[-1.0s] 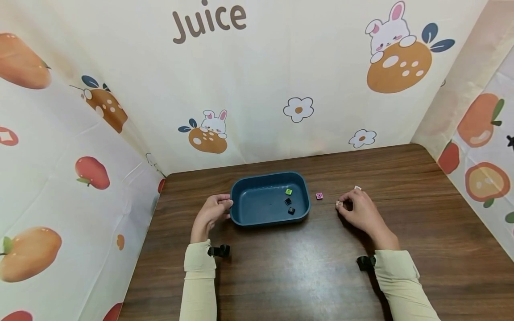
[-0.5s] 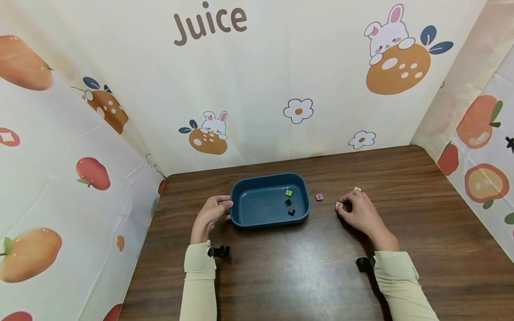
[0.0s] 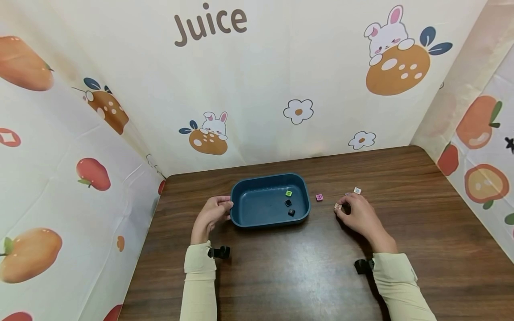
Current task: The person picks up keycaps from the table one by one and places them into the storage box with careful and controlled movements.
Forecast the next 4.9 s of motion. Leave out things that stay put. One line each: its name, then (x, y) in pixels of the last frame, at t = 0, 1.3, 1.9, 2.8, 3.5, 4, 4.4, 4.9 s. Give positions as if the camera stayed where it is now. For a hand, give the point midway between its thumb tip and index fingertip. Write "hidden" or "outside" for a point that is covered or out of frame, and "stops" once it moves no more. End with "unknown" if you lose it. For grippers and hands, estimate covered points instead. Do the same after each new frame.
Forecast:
beige keycap: (337, 207) (338, 207) (336, 207) (333, 203) (330, 199) (327, 198) (322, 199) (316, 197)
right hand: (340, 209) (339, 211) (338, 210) (336, 206) (332, 203) (329, 201) (323, 202) (317, 200)

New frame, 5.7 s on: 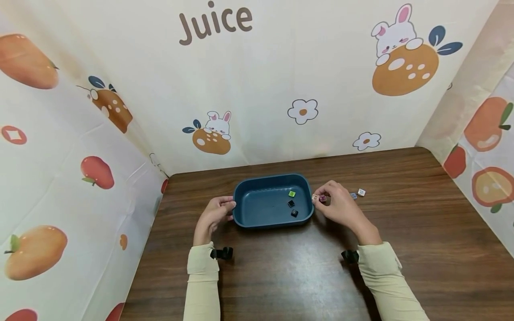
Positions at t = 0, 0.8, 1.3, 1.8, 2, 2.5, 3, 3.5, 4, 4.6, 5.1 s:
beige keycap: (316, 198) (309, 197) (303, 199) stops
right hand: (316, 201) (310, 201) (304, 202) (302, 201) (302, 201) (306, 200) (313, 199) (317, 197) (321, 198) (324, 199) (325, 201)

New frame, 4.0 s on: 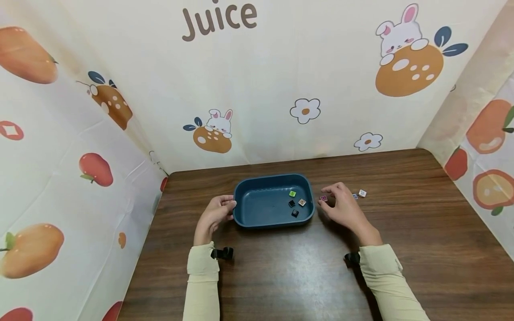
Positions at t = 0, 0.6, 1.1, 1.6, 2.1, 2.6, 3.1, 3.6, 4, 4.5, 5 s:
pink keycap: (324, 198) (324, 199) (324, 199) (324, 200) (325, 200) (325, 200) (325, 199) (324, 197) (323, 193) (320, 190) (316, 189)

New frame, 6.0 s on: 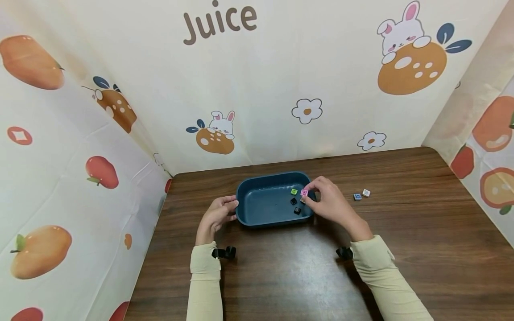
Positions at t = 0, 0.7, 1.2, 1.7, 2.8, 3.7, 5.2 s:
pink keycap: (304, 193) (300, 196) (305, 204) stops
right hand: (304, 197) (300, 199) (301, 198) (307, 194) (342, 189) (354, 195) (356, 199)

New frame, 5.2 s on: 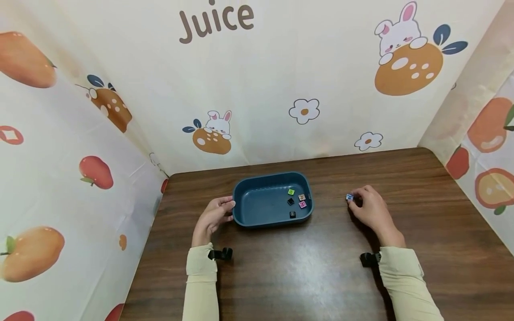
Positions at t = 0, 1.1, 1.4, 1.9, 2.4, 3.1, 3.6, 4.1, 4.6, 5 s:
blue keycap: (349, 197) (349, 199) (349, 199) (347, 198) (343, 195) (332, 191) (324, 192) (315, 191) (308, 193) (303, 194)
right hand: (353, 200) (352, 203) (352, 203) (350, 203) (346, 201) (336, 197) (327, 197) (319, 195) (312, 197) (308, 198)

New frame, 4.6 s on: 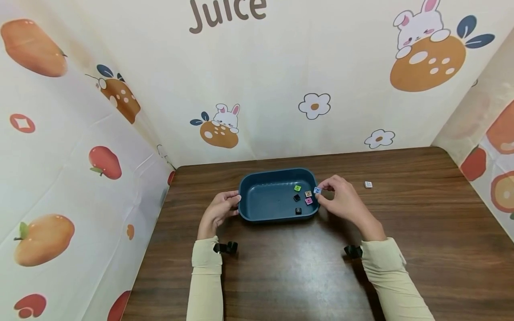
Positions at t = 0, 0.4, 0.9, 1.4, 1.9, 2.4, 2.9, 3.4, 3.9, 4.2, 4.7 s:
blue keycap: (317, 191) (312, 191) (306, 190) (303, 192) (286, 204) stops
right hand: (320, 195) (315, 195) (309, 196) (306, 196) (306, 195) (323, 189) (350, 182) (366, 182) (371, 184) stops

